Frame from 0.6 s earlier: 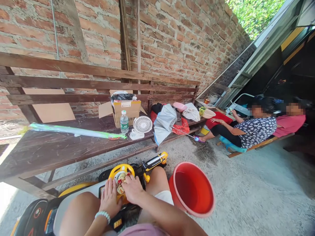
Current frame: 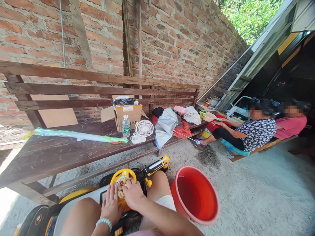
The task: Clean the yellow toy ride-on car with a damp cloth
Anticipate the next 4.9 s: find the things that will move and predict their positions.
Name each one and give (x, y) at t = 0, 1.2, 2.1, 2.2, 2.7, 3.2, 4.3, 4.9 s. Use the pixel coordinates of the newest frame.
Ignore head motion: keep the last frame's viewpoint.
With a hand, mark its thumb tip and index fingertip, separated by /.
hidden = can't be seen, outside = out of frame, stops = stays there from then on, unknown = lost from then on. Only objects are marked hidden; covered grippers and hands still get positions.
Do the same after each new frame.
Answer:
yellow patterned cloth: (122, 186) (118, 178) (127, 196) (125, 199) (119, 174) (123, 200) (137, 182) hidden
left hand: (116, 204)/(116, 184) (121, 201)/(117, 185) (122, 204)/(117, 186) (122, 206)/(118, 185) (123, 201)/(110, 190) (117, 209)/(110, 188) (123, 208)/(120, 186) (123, 211)/(120, 186)
right hand: (123, 195)/(122, 191) (123, 183)/(117, 176) (129, 202)/(129, 199) (129, 204)/(127, 203) (120, 180)/(116, 176) (129, 207)/(123, 207) (134, 180)/(135, 177) unknown

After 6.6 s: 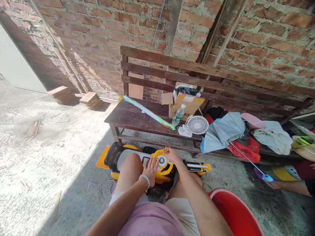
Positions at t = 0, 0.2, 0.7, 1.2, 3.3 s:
yellow patterned cloth: (166, 151) (159, 150) (160, 150) (154, 154) (162, 178)
right hand: (167, 152)/(167, 148) (160, 153)/(158, 150) (162, 152)/(159, 149) (156, 154)/(153, 155) (159, 174)/(160, 171)

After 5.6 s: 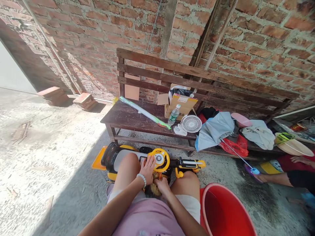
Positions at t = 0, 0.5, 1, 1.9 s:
yellow patterned cloth: (156, 186) (165, 178) (183, 161) (186, 161)
right hand: (155, 179)/(155, 178) (163, 176)/(163, 174) (184, 156)/(184, 157) (187, 163)/(186, 159)

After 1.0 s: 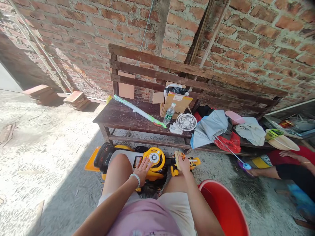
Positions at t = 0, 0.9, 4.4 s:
left hand: (143, 178)/(151, 163) (150, 173)/(153, 159) (152, 179)/(155, 159)
right hand: (180, 155)/(180, 156) (183, 162)/(182, 157) (181, 154)/(181, 156)

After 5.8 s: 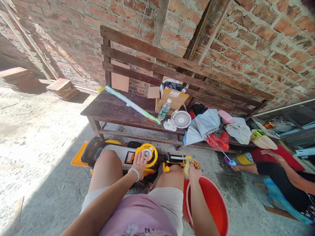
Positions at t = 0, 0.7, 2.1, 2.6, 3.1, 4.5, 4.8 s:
yellow patterned cloth: (189, 167) (174, 171) hidden (175, 170) hidden (163, 156) (164, 156)
right hand: (190, 162)/(189, 162) (176, 165)/(174, 160) unknown

